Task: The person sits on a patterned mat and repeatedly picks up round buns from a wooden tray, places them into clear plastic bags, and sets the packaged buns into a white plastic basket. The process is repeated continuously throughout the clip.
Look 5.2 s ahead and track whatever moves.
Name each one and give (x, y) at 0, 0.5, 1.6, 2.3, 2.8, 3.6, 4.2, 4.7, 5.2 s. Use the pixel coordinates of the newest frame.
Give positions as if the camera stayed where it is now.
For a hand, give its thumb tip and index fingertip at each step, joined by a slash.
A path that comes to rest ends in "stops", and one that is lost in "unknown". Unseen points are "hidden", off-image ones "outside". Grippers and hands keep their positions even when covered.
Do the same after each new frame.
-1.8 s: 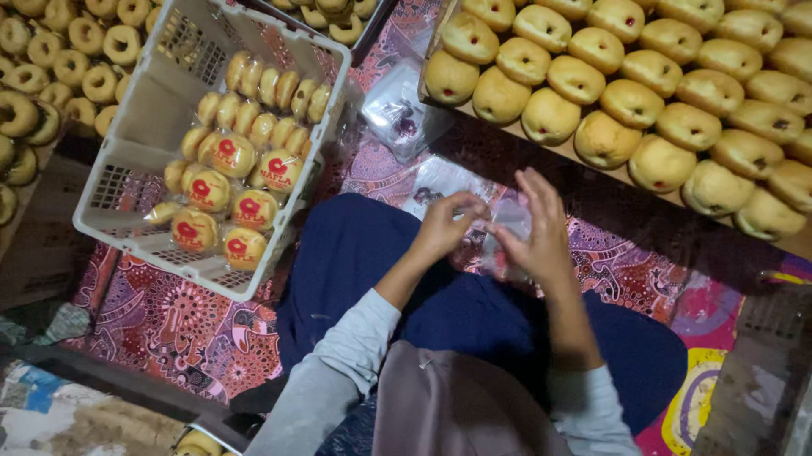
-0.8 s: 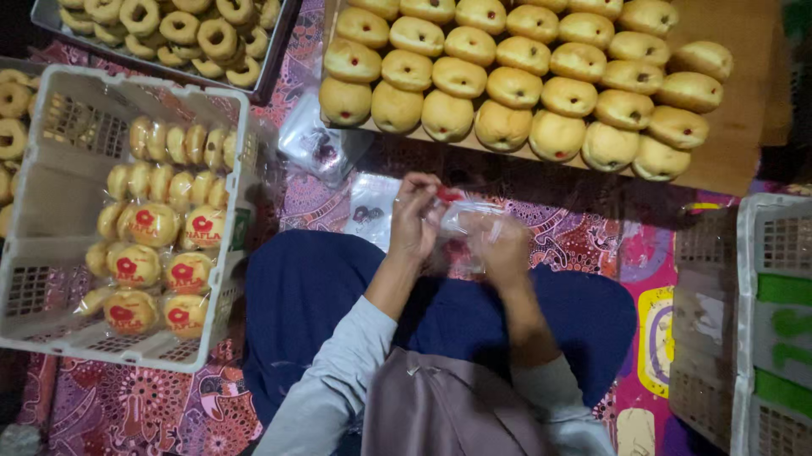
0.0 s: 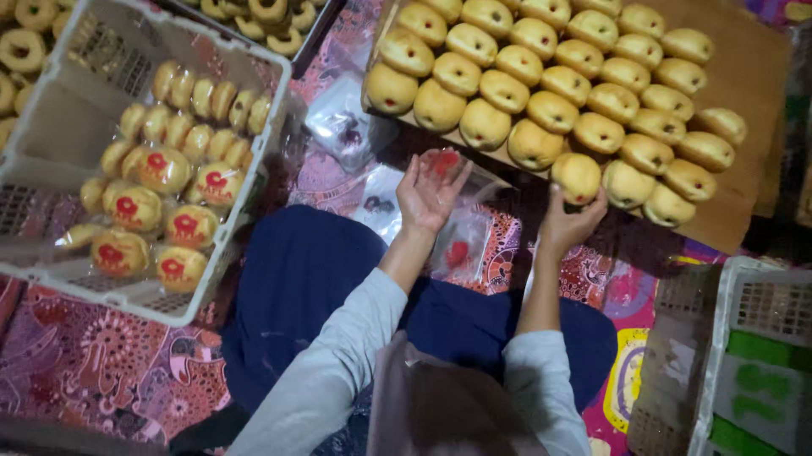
round golden bun: (576, 177) (441, 210) (311, 313) (354, 288) (334, 273) hidden hidden hidden (524, 259)
round golden bun: (628, 184) (628, 184) (628, 184) (628, 184) (628, 184) (628, 184) (628, 184) (628, 184) (588, 219)
clear plastic bag with red logo: (444, 174) (461, 204) (327, 296) (363, 277) (338, 267) hidden hidden hidden (524, 259)
clear plastic bag with brown logo: hidden hidden hidden hidden hidden (390, 215) (450, 226) (511, 240) (481, 177)
left hand: (414, 158)/(433, 157) (424, 192)/(450, 169) (301, 270)/(306, 262) (292, 272)/(325, 266) (287, 278)/(296, 283) (353, 195)/(355, 194) (438, 196)/(441, 191) (521, 193)/(519, 176) (467, 145)/(485, 147)
right hand: (556, 187)/(601, 185) (440, 230)/(473, 195) (313, 290)/(303, 276) (366, 276)/(355, 266) (367, 253)/(370, 263) (497, 232)/(510, 220) (486, 212)/(484, 202) (515, 242)/(520, 222) (568, 230)/(604, 216)

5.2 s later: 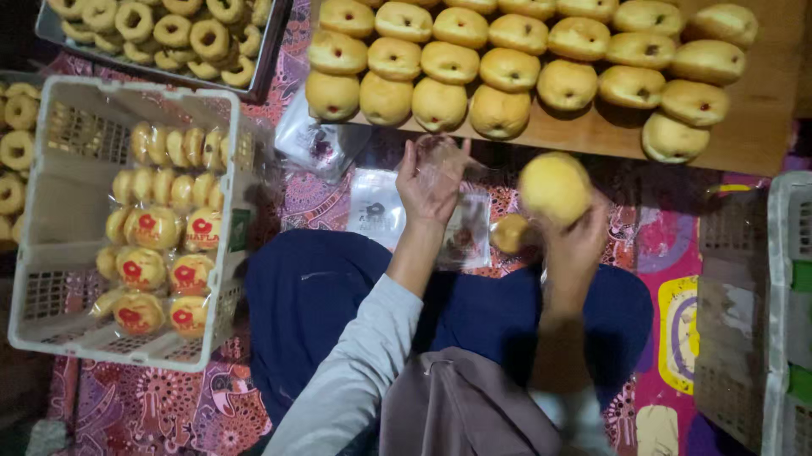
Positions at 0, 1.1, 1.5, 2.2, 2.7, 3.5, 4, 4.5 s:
round golden bun: (554, 189) (436, 203) (444, 190) (316, 344) (311, 346) (319, 310) (281, 270) (476, 239)
clear plastic bag with brown logo: (440, 165) (426, 188) (450, 177) (323, 320) (320, 327) (323, 305) (289, 271) (473, 240)
left hand: (409, 138)/(427, 136) (429, 205)/(410, 179) (446, 240)/(433, 221) (296, 305)/(302, 295) (285, 324)/(291, 315) (286, 308)/(297, 302) (257, 308)/(264, 313) (392, 213)/(391, 196)
right hand: (532, 206)/(572, 181) (432, 225)/(452, 183) (441, 211)/(467, 167) (326, 323)/(330, 317) (326, 272)/(320, 255) (330, 284)/(328, 290) (328, 264)/(342, 271) (486, 207)/(483, 207)

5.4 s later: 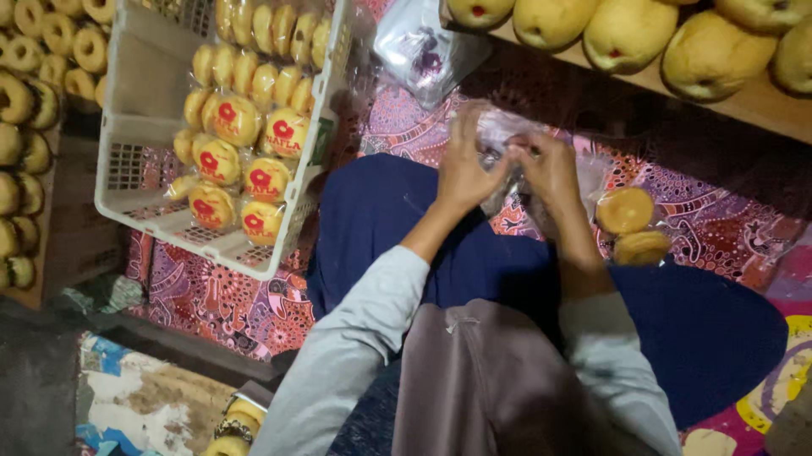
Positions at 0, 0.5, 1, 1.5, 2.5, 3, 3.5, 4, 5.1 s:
round golden bun: outside outside outside (539, 149) (451, 170) (350, 312) (340, 316) (370, 278) (426, 236)
clear plastic bag with brown logo: (504, 155) (550, 141) (524, 121) (521, 101) (484, 138) (390, 261) (378, 280) (392, 254) (437, 230)
left hand: (498, 150)/(484, 119) (536, 176)/(518, 133) (493, 73)/(515, 81) (479, 80)/(514, 68) (503, 205)/(505, 187) (370, 236)/(374, 229) (377, 241)/(380, 232) (337, 258)/(338, 237) (424, 214)/(430, 195)
right hand: (514, 148)/(510, 136) (544, 166)/(574, 120) outside (517, 171)/(580, 133) (491, 162)/(508, 129) (412, 245)/(417, 235) (377, 251)/(354, 233) (414, 269)/(410, 237) (503, 228)/(503, 203)

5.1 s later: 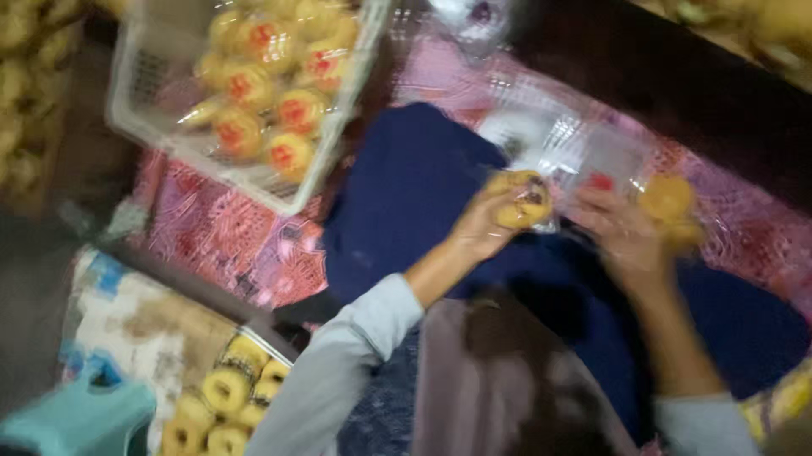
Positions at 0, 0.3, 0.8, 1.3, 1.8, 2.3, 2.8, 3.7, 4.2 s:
round golden bun: (683, 236) (683, 236) (683, 236) (683, 236) (683, 236) (677, 218) (623, 147) (280, 6) outside
round golden bun: (666, 199) (666, 199) (654, 201) (502, 133) (351, 139) (256, 35) (262, 37) stops
round golden bun: (520, 199) (275, 51) (238, 53) (241, 84) stops
clear plastic bag with red logo: (683, 236) (683, 236) (683, 236) (683, 236) (683, 236) (676, 218) (625, 149) (281, 4) outside
clear plastic bag with brown logo: (666, 199) (666, 199) (654, 201) (499, 134) (352, 134) (254, 33) (261, 36) stops
clear plastic bag with brown logo: (524, 199) (274, 48) (236, 50) (240, 82) stops
clear plastic bag with brown logo: hidden hidden hidden hidden hidden hidden hidden (548, 133) (583, 152)
left hand: (513, 180)/(521, 165) (257, 49)/(239, 37) (241, 54)/(199, 39) (364, 227)/(374, 202) (353, 153)/(350, 124) (254, 26)/(236, 26) (435, 130)/(430, 76) (283, 28)/(262, 13) (574, 133)/(579, 127)

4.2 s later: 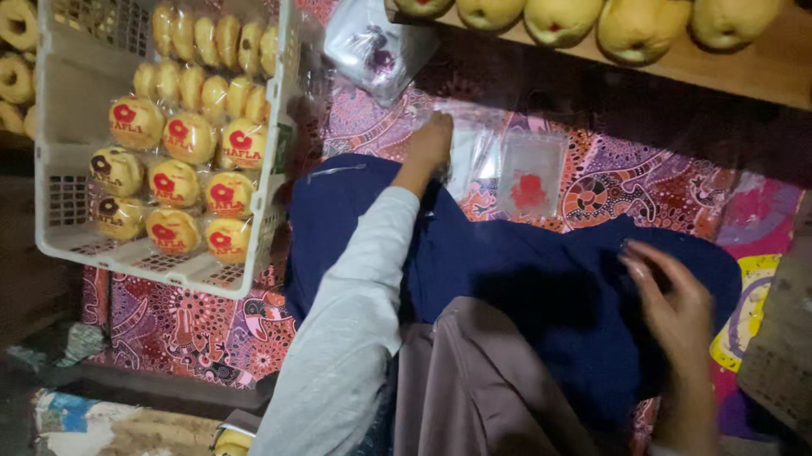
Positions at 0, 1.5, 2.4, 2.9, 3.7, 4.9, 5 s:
round golden bun: (643, 25) (643, 25) (514, 171) (517, 160) (418, 151) (361, 268) (361, 276)
clear plastic bag with brown logo: (459, 149) (442, 120) (396, 137) (400, 133) (427, 156) (367, 248) (365, 260)
left hand: (448, 133)/(450, 126) (421, 89)/(427, 86) (364, 114)/(387, 103) (371, 116)/(390, 105) (456, 201)/(438, 179) (338, 271)/(346, 262) (335, 264)/(324, 248)
right hand: (636, 271)/(634, 253) (640, 39)/(674, 21) (516, 155)/(548, 100) (505, 182)/(523, 134) (439, 161)/(460, 119) (407, 259)/(400, 222) (400, 263)/(389, 232)

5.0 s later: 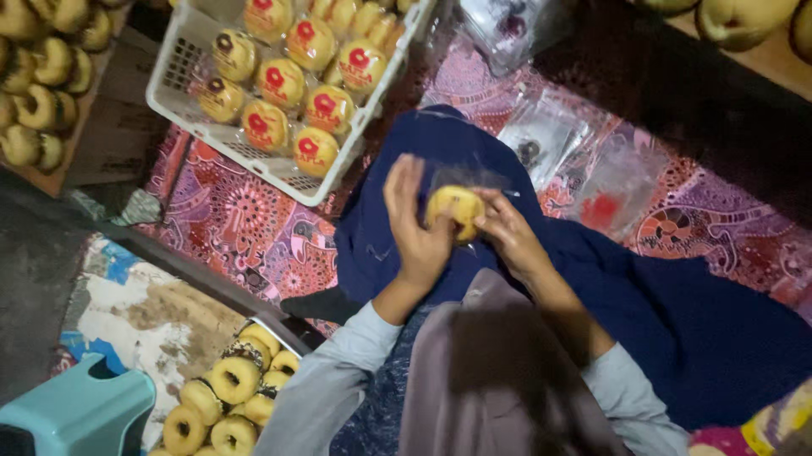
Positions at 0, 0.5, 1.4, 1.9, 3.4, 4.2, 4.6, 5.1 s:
round golden bun: (455, 212) (460, 235) (444, 177) (598, 178) hidden (707, 213) stops
round golden bun: outside outside outside outside outside outside outside (632, 109)
clear plastic bag with brown logo: (462, 200) (466, 224) (441, 181) (594, 182) hidden (707, 214) stops
clear plastic bag with brown logo: hidden hidden (550, 141) (550, 141) (651, 163) (680, 110) (610, 93) (617, 96)
left hand: (434, 195)/(428, 178) (442, 199)/(458, 201) (395, 190)/(400, 202) (568, 186)/(565, 179) (605, 116)/(596, 85) (650, 150)/(660, 126) (585, 56)/(586, 54) (559, 62)/(598, 52)
right hand: (478, 227)/(474, 199) (498, 200)/(491, 200) (477, 192)/(482, 198) (607, 190)/(617, 169) (656, 153)/(652, 147) (642, 133)/(689, 92) (769, 50)/outside (589, 142)/(662, 102)

